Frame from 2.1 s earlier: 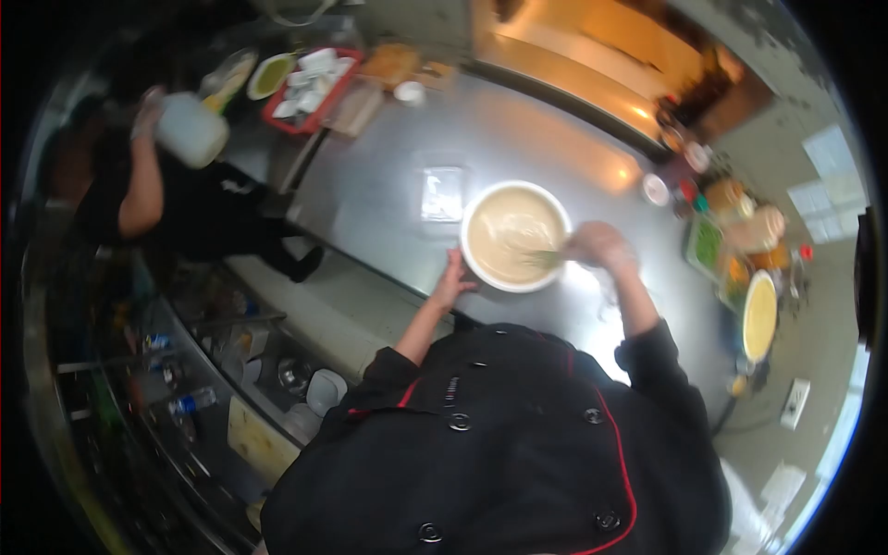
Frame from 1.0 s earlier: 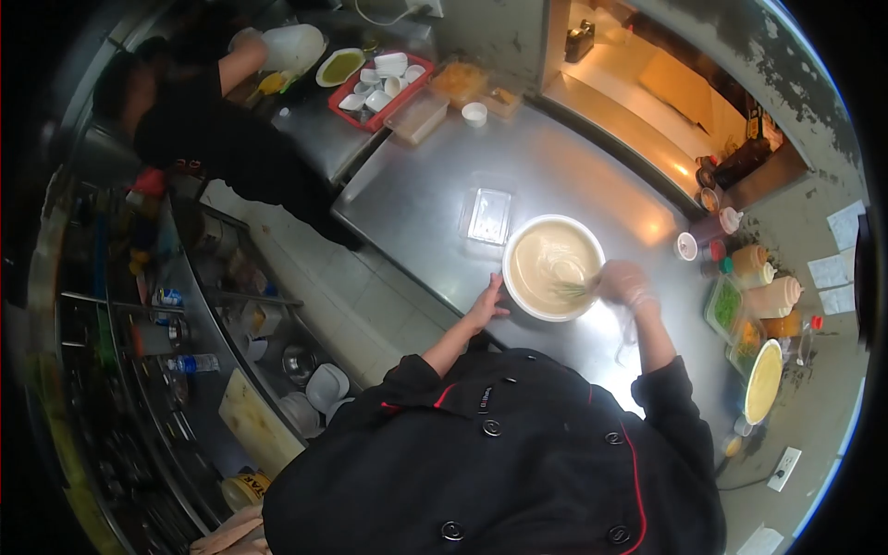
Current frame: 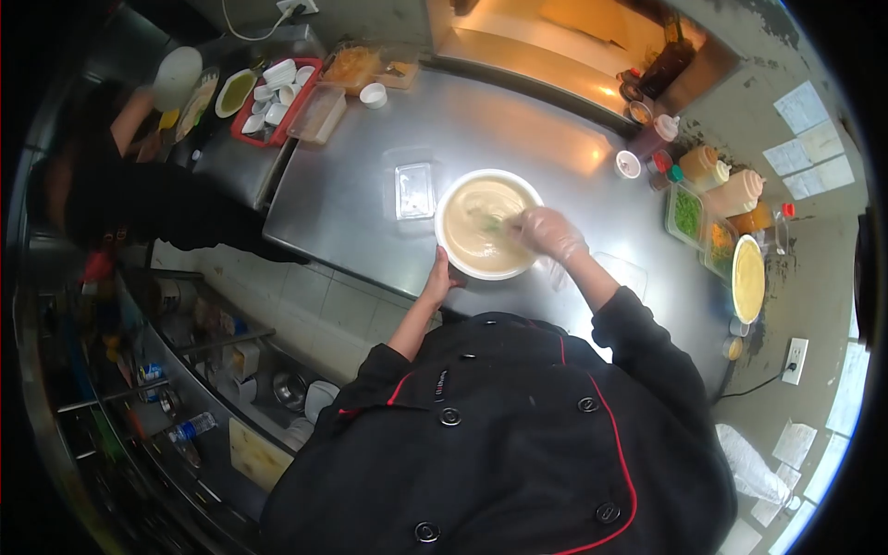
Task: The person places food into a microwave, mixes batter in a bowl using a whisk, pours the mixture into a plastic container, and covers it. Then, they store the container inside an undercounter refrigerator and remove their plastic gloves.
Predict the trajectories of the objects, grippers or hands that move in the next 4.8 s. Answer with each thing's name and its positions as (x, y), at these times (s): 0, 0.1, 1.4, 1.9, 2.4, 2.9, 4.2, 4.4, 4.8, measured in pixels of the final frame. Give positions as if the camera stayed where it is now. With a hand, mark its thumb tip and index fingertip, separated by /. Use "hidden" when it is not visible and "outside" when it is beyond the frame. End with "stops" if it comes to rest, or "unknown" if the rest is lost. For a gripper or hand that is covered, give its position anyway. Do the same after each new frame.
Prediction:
green whisk with wooden handle: (505, 225) (511, 237) (514, 178) (538, 236) (492, 234) (527, 231) (515, 228) (500, 251) (513, 219)
left hand: (438, 247)/(450, 244) (433, 242)/(445, 237) (420, 241)/(439, 234) (420, 242)/(440, 235) (417, 241)/(441, 234) (419, 241)/(440, 235) stops
right hand: (517, 228)/(515, 222) (522, 242)/(520, 237) (533, 173)/(531, 174) (556, 246)/(561, 244) (494, 234)/(504, 253) (543, 245)/(554, 239) (521, 244)/(523, 246) (515, 259)/(516, 260) (524, 237)/(525, 239)

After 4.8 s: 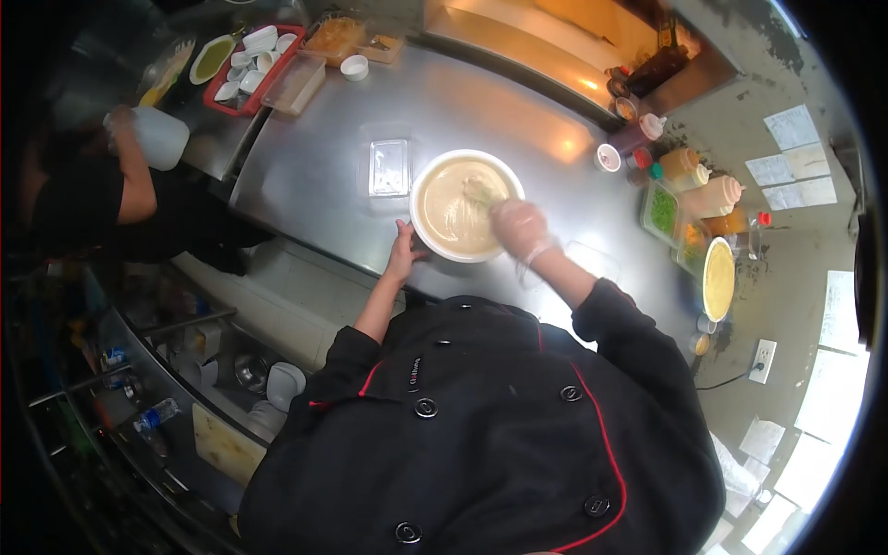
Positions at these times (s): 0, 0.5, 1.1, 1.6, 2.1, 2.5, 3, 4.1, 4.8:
green whisk with wooden handle: (493, 203) (500, 232) (485, 220) (510, 190) (497, 213) (474, 195) (503, 209) (487, 216) (501, 192)
left hand: (399, 221)/(422, 217) (398, 217)/(417, 210) (401, 216)/(420, 210) (400, 218)/(418, 213) (398, 220)/(409, 208) (399, 218)/(408, 203) (396, 220)/(408, 209) (397, 224)/(402, 238) (389, 228)/(401, 236)
right hand: (503, 221)/(503, 224) (511, 219)/(514, 221) (497, 217)/(496, 213) (519, 191)/(519, 192) (511, 213)/(510, 215) (488, 195)/(486, 193) (509, 212)/(509, 206) (502, 222)/(499, 223) (508, 190)/(518, 198)

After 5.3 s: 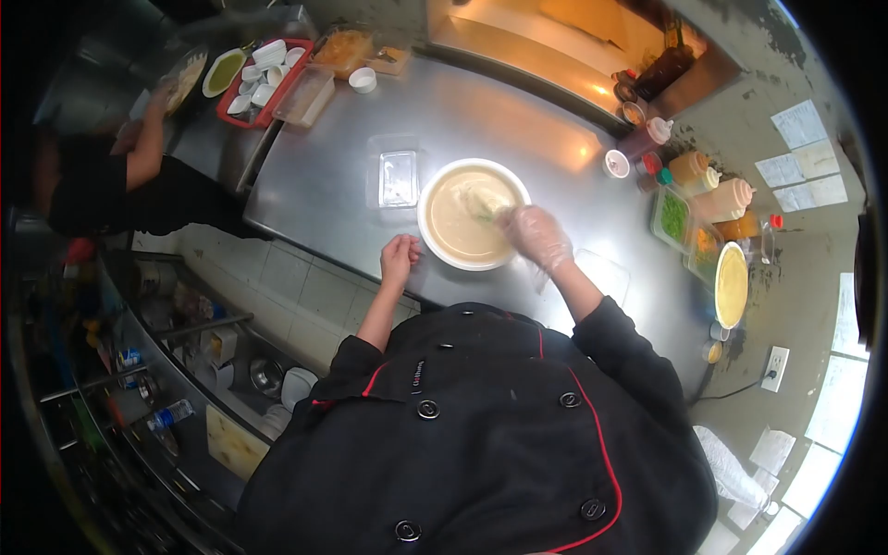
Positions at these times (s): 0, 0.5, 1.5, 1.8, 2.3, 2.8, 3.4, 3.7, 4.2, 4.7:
white mixing bowl: (475, 214) (474, 214) (487, 215) (495, 224) (490, 228) (425, 184) (323, 149) (329, 144) (343, 141) (347, 139)
green whisk with wooden handle: (495, 218) (503, 242) (517, 226) (541, 224) (516, 235) (473, 214) (349, 187) (344, 182) (339, 188) (366, 191)
left hand: (405, 233)/(416, 240) (411, 224)/(426, 224) (439, 198)/(453, 194) (450, 205)/(465, 211) (440, 213)/(460, 216) (353, 199)/(379, 182) (269, 154)/(292, 145) (283, 138)/(301, 135) (303, 134)/(305, 118) (309, 130)/(307, 110)
right hand: (506, 222)/(512, 228) (511, 237)/(520, 240) (526, 233)/(528, 239) (550, 228)/(555, 232) (524, 245)/(532, 248) (483, 218)/(491, 215) (355, 197)/(363, 189) (347, 198)/(357, 181) (354, 208)/(365, 197) (376, 207)/(382, 196)

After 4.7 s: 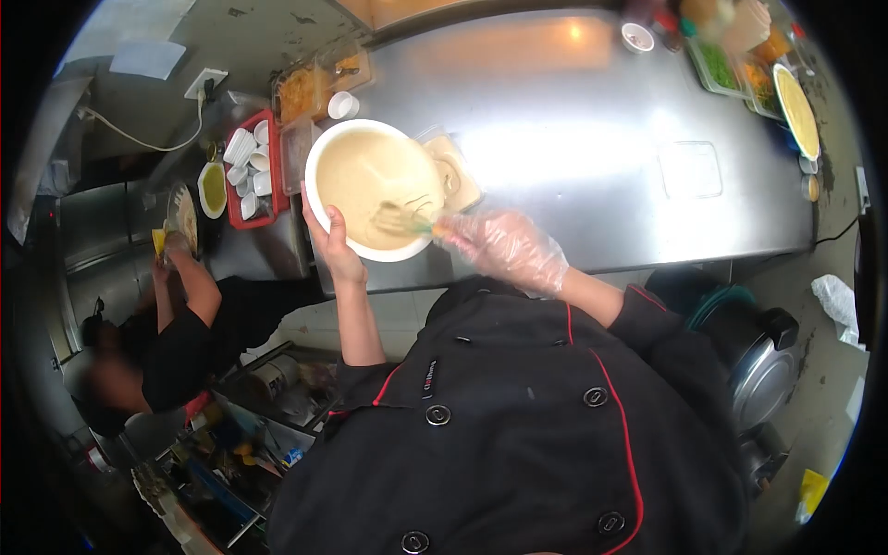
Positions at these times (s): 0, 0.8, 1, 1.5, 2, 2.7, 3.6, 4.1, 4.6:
white mixing bowl: (373, 190) (380, 187) (382, 190) (380, 191) (385, 192) (383, 186) (388, 185) (393, 186) (396, 180)
green whisk with wooden handle: (429, 226) (410, 234) (431, 190) (408, 180) (392, 124) (453, 166) (446, 229) (458, 197) (416, 230)
left hand: (328, 205)/(311, 183) (334, 196)/(315, 174) (335, 198)/(319, 177) (333, 197)/(321, 175) (337, 196)/(328, 173) (336, 194)/(321, 169) (353, 188)/(327, 158) (355, 188)/(329, 160) (350, 181)/(329, 155)
right hand: (450, 238)/(448, 220) (438, 250)/(427, 226) (445, 213)/(440, 193) (446, 178)/(418, 173) (434, 105)/(402, 108) (469, 168)/(460, 157) (464, 236)/(462, 231) (484, 210)/(484, 200) (447, 247)/(438, 227)

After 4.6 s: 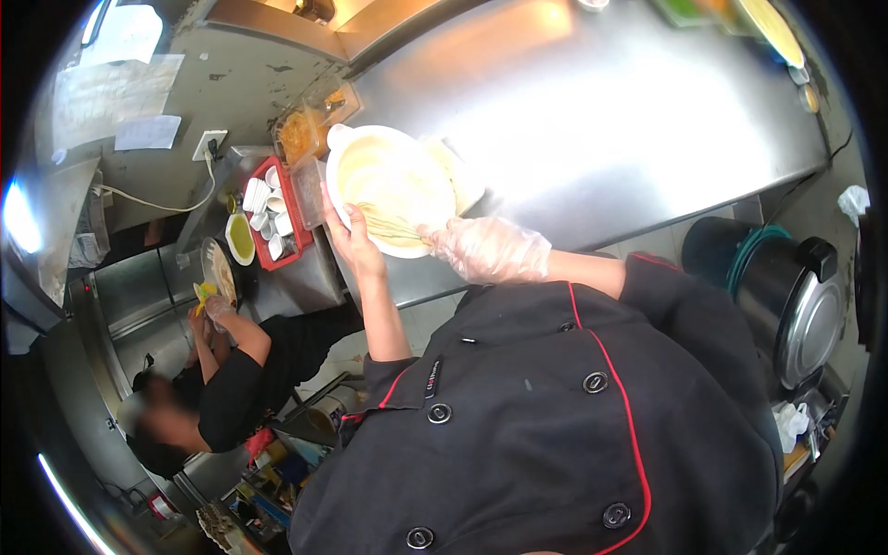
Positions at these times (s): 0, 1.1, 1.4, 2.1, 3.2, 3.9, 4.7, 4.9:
white mixing bowl: (390, 191) (387, 193) (389, 192) (383, 191) (388, 183) (380, 188) (385, 184) (376, 180)
green whisk with wooden handle: (416, 233) (430, 198) (421, 204) (397, 187) (452, 189) (429, 219) (444, 220) (440, 185)
right hand: (448, 242)/(437, 226) (445, 212)/(432, 203) (435, 221)/(415, 205) (434, 176)/(401, 168) (474, 191)/(481, 186) (456, 230)/(437, 218) (471, 217)/(467, 203) (468, 171)/(472, 164)

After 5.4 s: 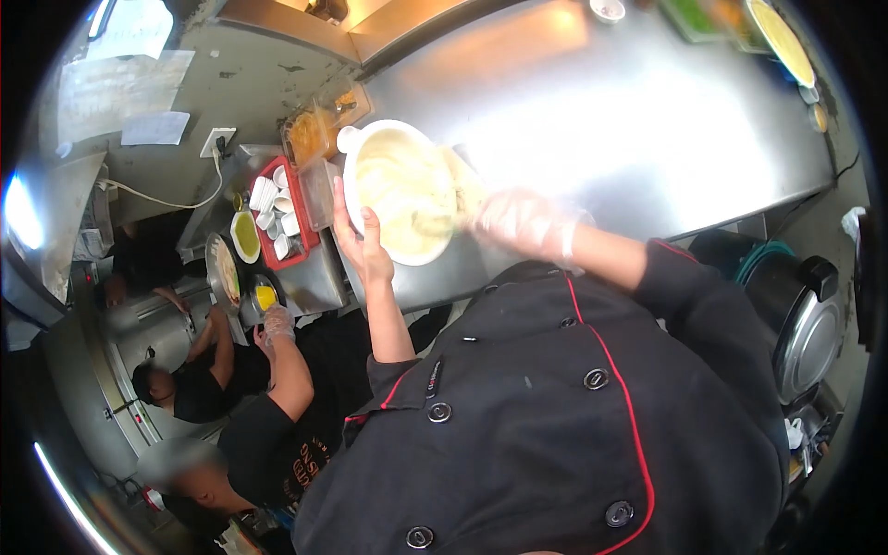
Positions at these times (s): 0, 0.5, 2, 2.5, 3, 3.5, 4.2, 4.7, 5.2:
white mixing bowl: (400, 193) (391, 195) (391, 199) (386, 199) (381, 203) (380, 207) (381, 210) (389, 207) (389, 210)
green whisk with wooden handle: (461, 222) (452, 208) (455, 194) (446, 206) (465, 227) (481, 212) (453, 225) (451, 222) (453, 213)
left hand: (364, 203)/(337, 181) (355, 206)/(331, 184) (354, 204)/(330, 185) (345, 206)/(327, 188) (324, 212)/(329, 198) (318, 218)/(332, 202) (325, 218)/(331, 204) (343, 213)/(330, 198) unknown
right hand: (477, 215)/(499, 207) (482, 215)/(470, 204) (481, 207)/(480, 204) (473, 215)/(465, 207) (505, 237)/(480, 221) (510, 228)/(486, 210) (492, 230)/(472, 220) (485, 227)/(467, 217) (478, 227)/(467, 216)

